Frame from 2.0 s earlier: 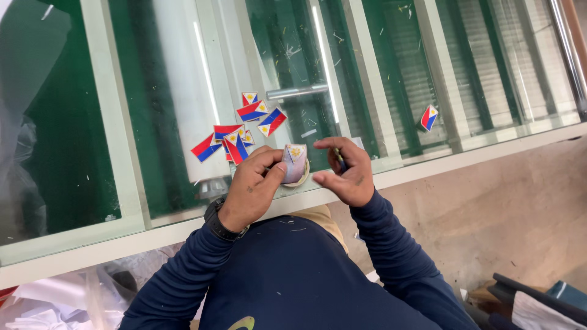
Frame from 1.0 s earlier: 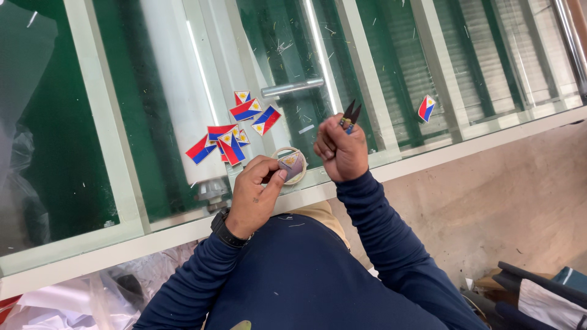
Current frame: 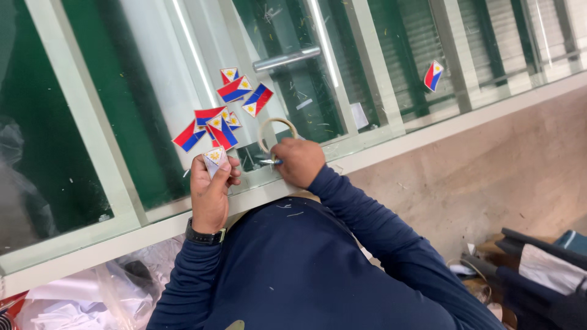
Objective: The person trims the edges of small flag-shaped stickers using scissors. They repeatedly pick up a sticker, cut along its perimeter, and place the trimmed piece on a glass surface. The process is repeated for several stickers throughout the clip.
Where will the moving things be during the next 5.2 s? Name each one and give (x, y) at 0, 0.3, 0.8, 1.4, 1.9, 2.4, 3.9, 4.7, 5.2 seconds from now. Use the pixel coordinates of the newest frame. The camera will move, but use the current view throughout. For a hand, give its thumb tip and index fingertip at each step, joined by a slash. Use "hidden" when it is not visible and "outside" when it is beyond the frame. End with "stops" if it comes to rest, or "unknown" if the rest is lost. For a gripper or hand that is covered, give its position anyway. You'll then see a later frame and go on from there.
small black thread snips: (270, 162) (331, 154) (321, 160) (309, 166) (286, 153) (280, 153) (281, 182) (290, 128) (290, 131)
roll of white tape: (278, 137) (341, 128) (294, 148) (292, 154) (286, 153) (287, 155) (258, 149) stops
Philippine flag sticker: (216, 162) (207, 170) (268, 163) (263, 159) (257, 162) (257, 163) (260, 157) (260, 143) (261, 157)
left hand: (224, 165)/(219, 158) (216, 170)/(212, 161) (292, 168)/(281, 136) (271, 160)/(267, 150) (267, 162)/(262, 154) (263, 168)/(261, 155) (260, 158)/(274, 151) (256, 149)/(262, 144) (262, 140)/(264, 142)
right hand: (276, 162)/(270, 149) (316, 144)/(319, 138) (303, 162)/(305, 157) (292, 171)/(297, 162) (290, 165)/(292, 148) (286, 162)/(287, 150) (277, 156)/(264, 147) (269, 147)/(268, 139) (270, 147)/(275, 147)

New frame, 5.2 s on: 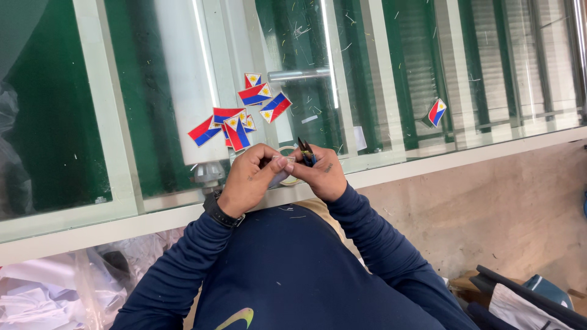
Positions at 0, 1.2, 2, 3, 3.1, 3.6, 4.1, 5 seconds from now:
small black thread snips: (306, 154) (300, 168) (304, 182) (285, 166) (285, 166) (314, 149) (314, 162) (292, 202)
roll of white tape: (288, 166) (280, 154) (286, 170) (281, 179) (281, 178) (275, 165) stops
Philippine flag sticker: (280, 171) (231, 174) hidden (258, 171) (258, 171) (251, 162) (256, 173) (270, 171)
left hand: (284, 159)/(284, 159) (245, 173)/(236, 149) (274, 175)/(275, 169) (272, 168)/(271, 164) (273, 169)/(271, 164) (270, 158)/(270, 159) (251, 162)/(255, 142) (271, 173)/(267, 146)
right hand: (288, 164)/(292, 165) (286, 172)/(289, 169) (293, 189)/(293, 180) (289, 174)/(292, 163) (289, 174)/(292, 163) (294, 161)/(295, 146) (296, 163)/(298, 160) (292, 185)/(288, 181)

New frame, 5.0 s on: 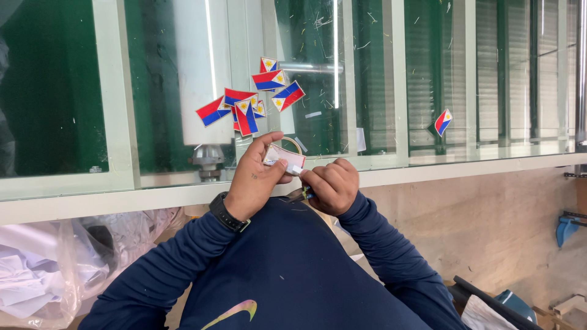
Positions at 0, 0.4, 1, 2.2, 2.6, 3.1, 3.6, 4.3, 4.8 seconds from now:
small black thread snips: (305, 193) (301, 196) (304, 199) (322, 163) (328, 161) (347, 165) (355, 189) (388, 195) (377, 174)
Philippine flag sticker: (284, 159) (285, 163) (287, 166) (287, 165) (298, 165) (323, 167) (330, 189) (364, 188) (364, 159)
left hand: (284, 162)/(283, 134) (282, 163)/(285, 146) (286, 166)/(289, 152) (295, 166)/(289, 158) (300, 162)/(299, 153) (323, 173)/(322, 165) (331, 181)/(334, 183) (369, 176)/(367, 173) (343, 187)/(339, 187)
right hand: (305, 177)/(304, 171) (308, 174)/(305, 170) (309, 178)/(304, 172) (301, 166)/(300, 164) (314, 169)/(311, 164) (332, 170)/(329, 169) (340, 189)/(337, 180) (373, 195)/(369, 185) (372, 165)/(373, 158)

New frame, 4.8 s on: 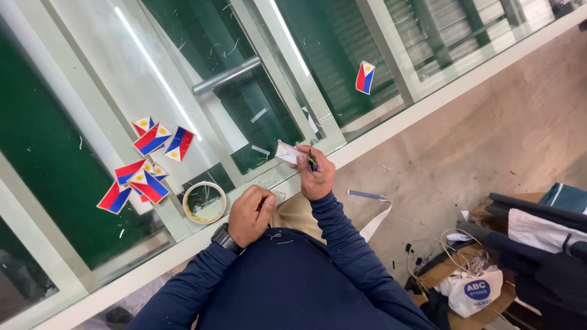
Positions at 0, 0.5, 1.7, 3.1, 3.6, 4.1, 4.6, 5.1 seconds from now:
small black thread snips: (312, 162) (318, 173) (259, 222) (296, 157) (435, 112) (314, 177) (316, 159) (298, 156)
Philippine flag sticker: (291, 154) (284, 176) (237, 217) (281, 171) (400, 95) (364, 73) stops
Philippine flag sticker: (180, 144) (180, 144) (180, 144) (180, 144) (180, 144) (180, 144) (180, 144) (200, 142)
left hand: (273, 200)/(272, 200) (278, 175)/(282, 172) (237, 231)/(244, 221) (279, 181)/(281, 174) (280, 167)/(278, 150) (231, 203)/(235, 197) (154, 177)/(150, 174) (191, 143)/(193, 137)
right hand: (301, 156)/(300, 148) (329, 177)/(313, 163) (250, 229)/(249, 210) (297, 158)/(281, 169) (404, 109)/(412, 108) (310, 179)/(307, 174) (308, 162)/(306, 158) (290, 159)/(287, 156)

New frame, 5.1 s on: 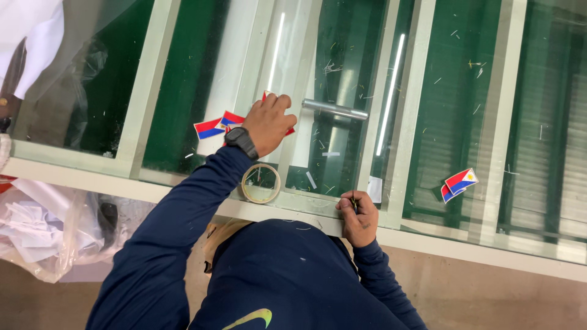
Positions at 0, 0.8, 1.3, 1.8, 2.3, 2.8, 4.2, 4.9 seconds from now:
small black thread snips: (354, 204) (360, 177) (323, 143) (375, 176) (393, 162) (337, 142) (329, 177) (335, 180)
Philippine flag sticker: (289, 131) (233, 112) (293, 147) (298, 142) (302, 147) (307, 151) (301, 172) (305, 175)
left hand: (285, 125)/(289, 123) (235, 117)/(240, 100) (271, 149)/(282, 140) (281, 142)/(279, 136) (284, 145)/(282, 139) (289, 153)/(290, 147) (293, 168)/(304, 161) (301, 171)/(312, 153)
right hand: (345, 200)/(344, 197) (348, 180)/(344, 175) (306, 149)/(305, 155) (348, 175)/(343, 189) (355, 179)/(342, 177) (317, 145)/(316, 144) (326, 185)/(335, 163) (333, 185)/(340, 171)

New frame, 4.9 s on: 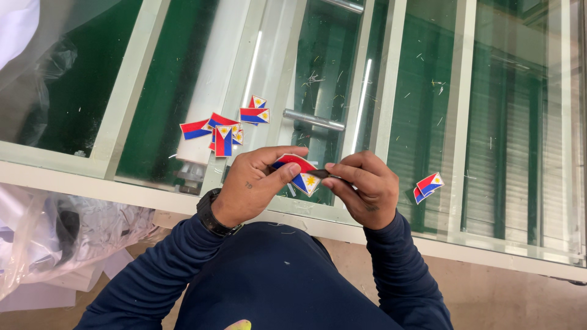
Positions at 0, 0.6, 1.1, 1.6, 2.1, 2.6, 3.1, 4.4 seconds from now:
small black thread snips: (327, 175) (332, 161) (334, 178) (357, 173) (347, 145) (337, 170) (341, 176) (342, 170)
Philippine flag sticker: (297, 172) (305, 180) (302, 178) (302, 181) (304, 165) (309, 174) stops
left hand: (296, 166)/(304, 151) (303, 183)/(306, 168) (302, 184)/(307, 161) (302, 186)/(308, 165) (301, 173)/(304, 153) (304, 182)/(313, 165) (303, 183)/(313, 164) (309, 185)/(317, 167)
right hand: (324, 180)/(331, 166) (326, 164)/(318, 163) (323, 180)/(337, 159) (334, 178)/(347, 154) (343, 150)/(333, 142) (326, 172)/(340, 160) (329, 176)/(341, 164) (333, 173)/(347, 163)

